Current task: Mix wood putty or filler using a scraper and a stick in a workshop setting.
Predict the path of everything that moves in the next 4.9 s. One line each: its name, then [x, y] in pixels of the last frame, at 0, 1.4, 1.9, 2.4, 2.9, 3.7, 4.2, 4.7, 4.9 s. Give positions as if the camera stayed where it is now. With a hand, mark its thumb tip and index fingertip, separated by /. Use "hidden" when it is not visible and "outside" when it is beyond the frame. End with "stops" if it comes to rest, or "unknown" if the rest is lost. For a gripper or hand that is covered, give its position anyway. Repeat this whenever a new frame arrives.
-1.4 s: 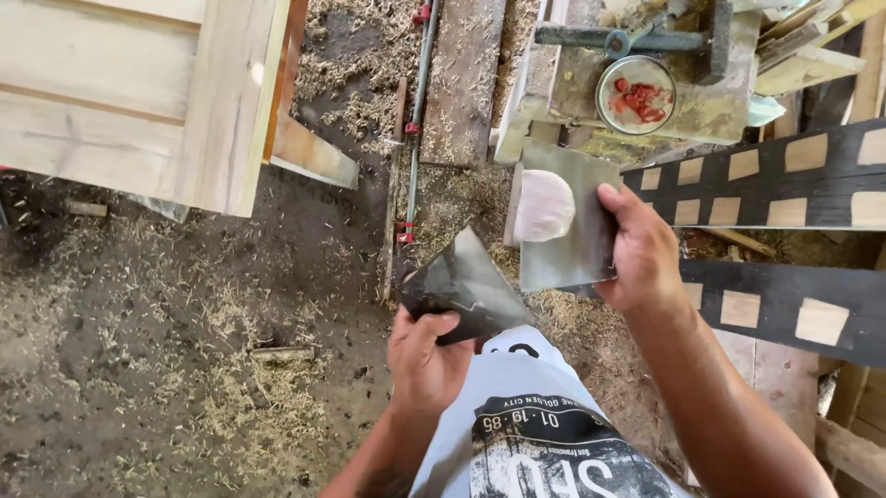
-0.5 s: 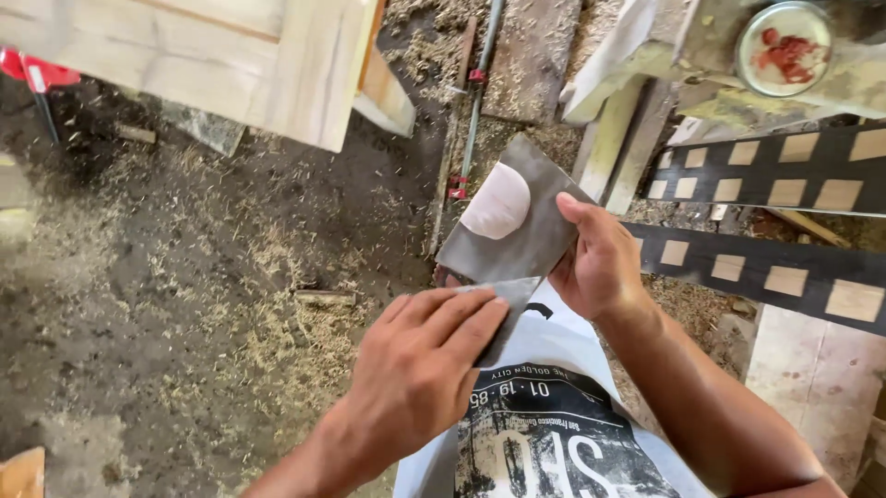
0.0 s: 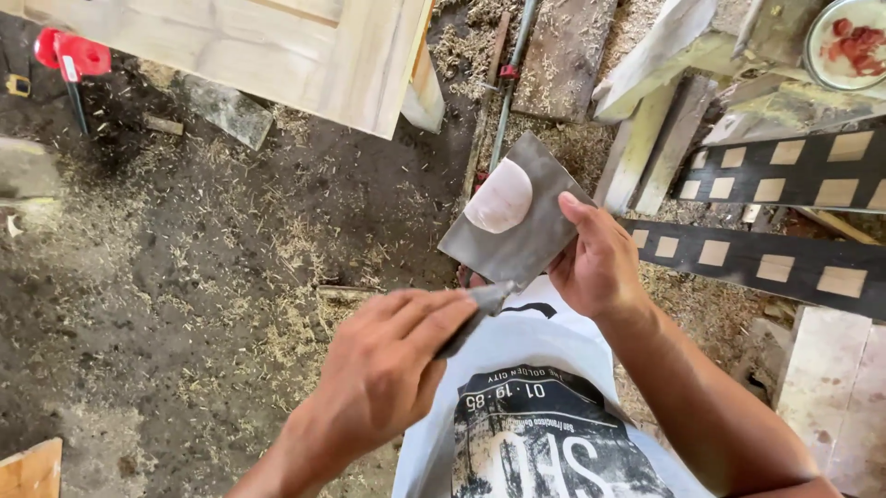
dark metal scraper blade: [471, 313] [597, 273] [608, 267] [593, 263] [576, 265] [616, 295] [616, 257] [537, 278] [508, 276]
gray metal mixing plate scraper: [516, 217] [553, 231] [566, 233] [569, 237] [572, 242] [594, 228] [588, 196] [602, 229] [612, 223]
pink putty blob: [500, 198] [541, 224] [551, 229] [553, 230] [565, 241] [579, 230] [589, 200] [587, 224] [595, 224]
left hand: [455, 345]/[474, 301] [580, 302]/[576, 251] [595, 295]/[582, 247] [586, 292]/[571, 242] [577, 293]/[567, 244] [590, 325]/[617, 277] [635, 307]/[683, 309] [569, 308]/[586, 308] [541, 305]/[551, 294]
right hand: [576, 196]/[541, 196] [621, 209]/[574, 212] [634, 214]/[582, 214] [628, 220]/[578, 219] [624, 222]/[572, 221] [643, 154]/[575, 182] [647, 133]/[565, 184] [644, 124]/[554, 181] [656, 115]/[563, 171]

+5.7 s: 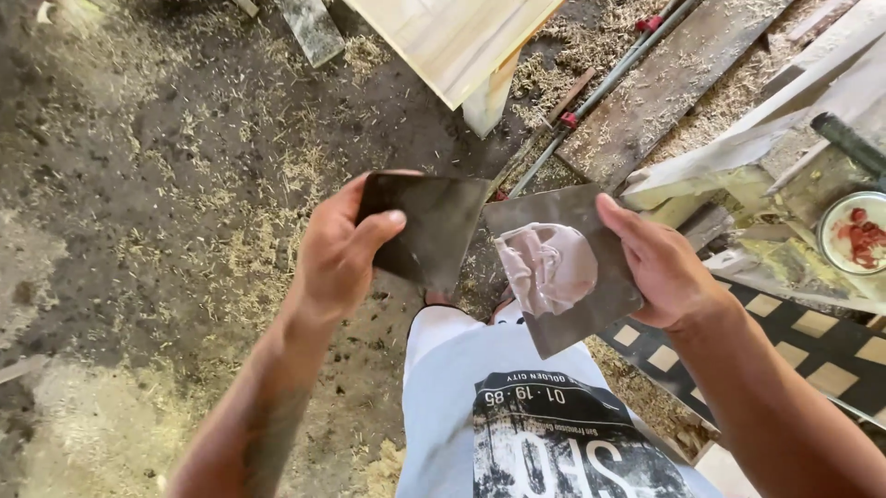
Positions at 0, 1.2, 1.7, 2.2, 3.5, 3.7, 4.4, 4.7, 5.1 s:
dark metal scraper blade: [422, 228] [367, 238] [294, 171] [329, 233] [281, 258] [303, 303] [310, 229] [380, 233] [430, 213]
gray metal mixing plate scraper: [563, 267] [412, 208] [410, 240] [400, 203] [417, 208] [414, 207] [408, 215] [411, 197] [446, 194]
pink putty blob: [548, 267] [386, 250] [328, 175] [342, 194] [393, 194] [393, 193] [392, 190] [400, 187] [435, 186]
left hand: [397, 215]/[417, 183] [352, 223]/[371, 209] [273, 193]/[289, 147] [322, 277]/[321, 272] [265, 293]/[246, 267] [289, 344]/[283, 334] [311, 268]/[314, 214] [386, 276]/[389, 226] [427, 254]/[427, 192]
right hand: [612, 202]/[568, 227] [411, 173]/[431, 186] [423, 195]/[406, 213] [432, 172]/[391, 189] [461, 182]/[431, 177] [458, 179]/[422, 172] [463, 210]/[427, 198] [473, 199]/[426, 193] [514, 196]/[471, 187]

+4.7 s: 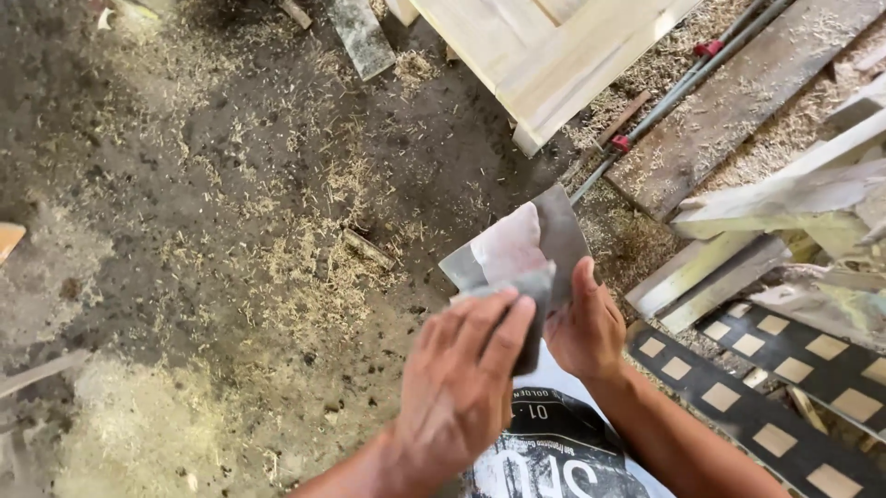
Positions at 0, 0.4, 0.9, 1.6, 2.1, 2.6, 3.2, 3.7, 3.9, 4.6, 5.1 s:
dark metal scraper blade: [515, 307] [570, 290] [596, 280] [623, 278] [626, 286] [627, 306] [633, 303] [622, 298] [634, 303] [637, 288] [494, 271]
gray metal mixing plate scraper: [521, 255] [552, 249] [582, 255] [601, 257] [606, 266] [599, 262] [606, 249] [600, 239] [609, 246] [613, 222] [639, 231]
pink putty blob: [509, 243] [541, 241] [565, 244] [580, 244] [582, 253] [582, 256] [594, 242] [588, 236] [594, 245] [610, 226] [627, 236]
left hand: [517, 350]/[530, 304] [561, 330]/[571, 269] [601, 321]/[598, 269] [619, 313]/[621, 257] [625, 328]/[629, 274] [642, 357]/[650, 299] [638, 351]/[652, 288] [632, 349]/[636, 291] [626, 354]/[641, 295] [624, 338]/[671, 340] [522, 312]/[508, 289]
right hand: [590, 261]/[539, 252] [629, 257]/[579, 243] [656, 254]/[605, 239] [673, 259]/[617, 244] [674, 261]/[621, 247] [669, 247]/[612, 239] [679, 232]/[624, 237] [674, 219]/[610, 223] [679, 212]/[618, 230] [677, 158]/[596, 195] [710, 131]/[616, 179]

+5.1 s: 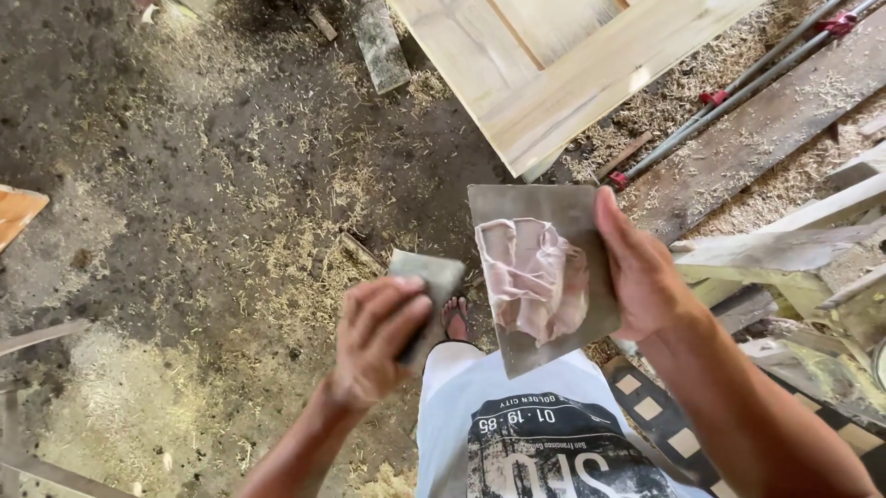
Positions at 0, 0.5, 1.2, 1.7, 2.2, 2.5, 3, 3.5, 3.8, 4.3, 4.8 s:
dark metal scraper blade: [424, 293] [417, 241] [459, 283] [402, 250] [437, 284] [410, 281] [379, 292] [481, 304] [475, 302] [484, 288] [488, 285]
gray metal mixing plate scraper: [544, 274] [534, 294] [491, 253] [502, 283] [477, 231] [497, 263] [494, 240] [488, 255] [493, 265] [509, 267] [515, 271]
pink putty blob: [533, 277] [521, 301] [482, 298] [435, 256] [443, 240] [472, 250] [471, 223] [470, 249] [476, 257] [488, 255] [490, 253]
left hand: [448, 334]/[430, 312] [395, 233]/[407, 210] [443, 274]/[454, 252] [381, 267]/[397, 233] [420, 321]/[430, 324] [420, 318]/[410, 310] [359, 330]/[372, 279] [475, 350]/[479, 294] [484, 342]/[476, 292] [489, 331]/[483, 277] [488, 332]/[484, 276]
right hand: [609, 193]/[529, 224] [554, 214]/[560, 246] [484, 215]/[506, 234] [504, 228]/[496, 247] [511, 205]/[466, 225] [528, 203]/[494, 215] [546, 232]/[504, 231] [538, 276]/[512, 240] [544, 287]/[514, 250] [552, 289]/[523, 260] [555, 296]/[521, 268]

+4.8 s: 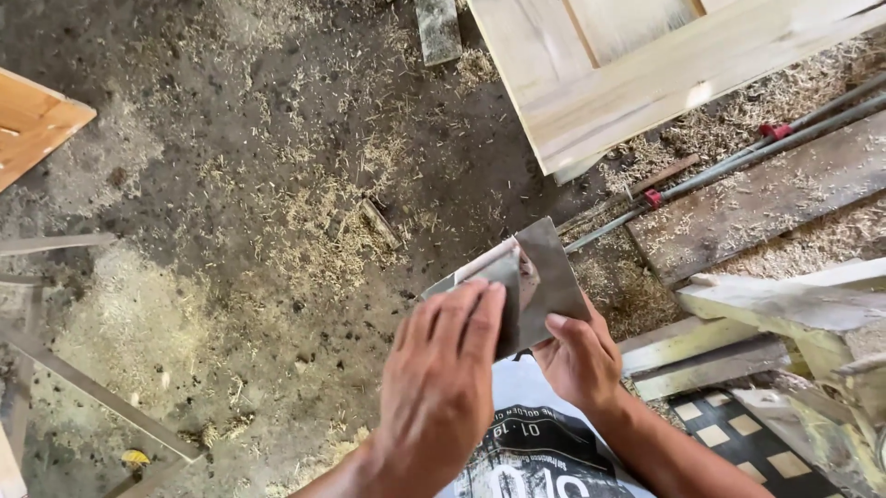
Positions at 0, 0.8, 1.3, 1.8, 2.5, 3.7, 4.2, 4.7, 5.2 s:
dark metal scraper blade: [491, 293] [486, 299] [495, 322] [494, 305] [487, 329] [365, 296] [225, 207] [281, 216] [305, 223]
gray metal mixing plate scraper: [523, 282] [522, 291] [509, 279] [519, 278] [511, 287] [434, 275] [389, 255] [357, 241] [360, 198]
pink putty blob: [501, 259] [519, 280] [493, 271] [497, 264] [500, 276] [435, 271] [382, 261] [327, 242] [321, 233]
left hand: [481, 340]/[489, 284] [473, 347]/[478, 293] [500, 372]/[509, 314] [483, 353]/[502, 298] [480, 378]/[498, 319] [380, 332]/[368, 320] [200, 200]/[219, 177] [263, 206]/[278, 187] [290, 217]/[309, 203]
right hand: [559, 317]/[530, 280] [560, 320]/[531, 282] [560, 318]/[534, 284] [561, 317]/[532, 282] [564, 313]/[533, 294] [478, 214]/[425, 233] [407, 194]/[403, 217] [348, 182]/[370, 209] [353, 169]/[380, 181]

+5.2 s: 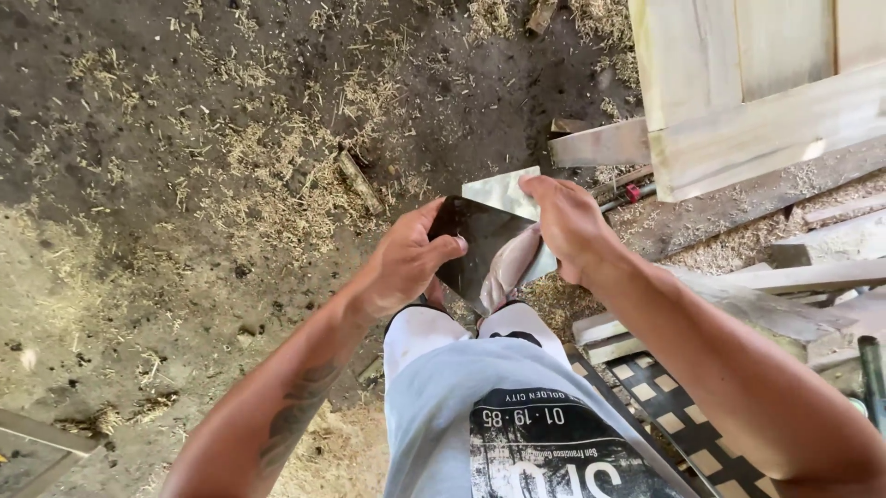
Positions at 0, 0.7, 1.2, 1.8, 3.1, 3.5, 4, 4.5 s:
dark metal scraper blade: [482, 249] [485, 168] [512, 61] outside outside outside outside outside
gray metal mixing plate scraper: [512, 210] [510, 222] [534, 80] outside outside outside outside outside
pink putty blob: [509, 267] [519, 162] [492, 44] outside outside outside outside outside
left hand: [465, 241]/[479, 219] [427, 202]/[454, 152] [502, 136]/[522, 99] outside outside outside outside outside
right hand: [528, 179]/[528, 188] [534, 168]/[500, 181] [579, 19]/[528, 36] outside outside outside outside outside

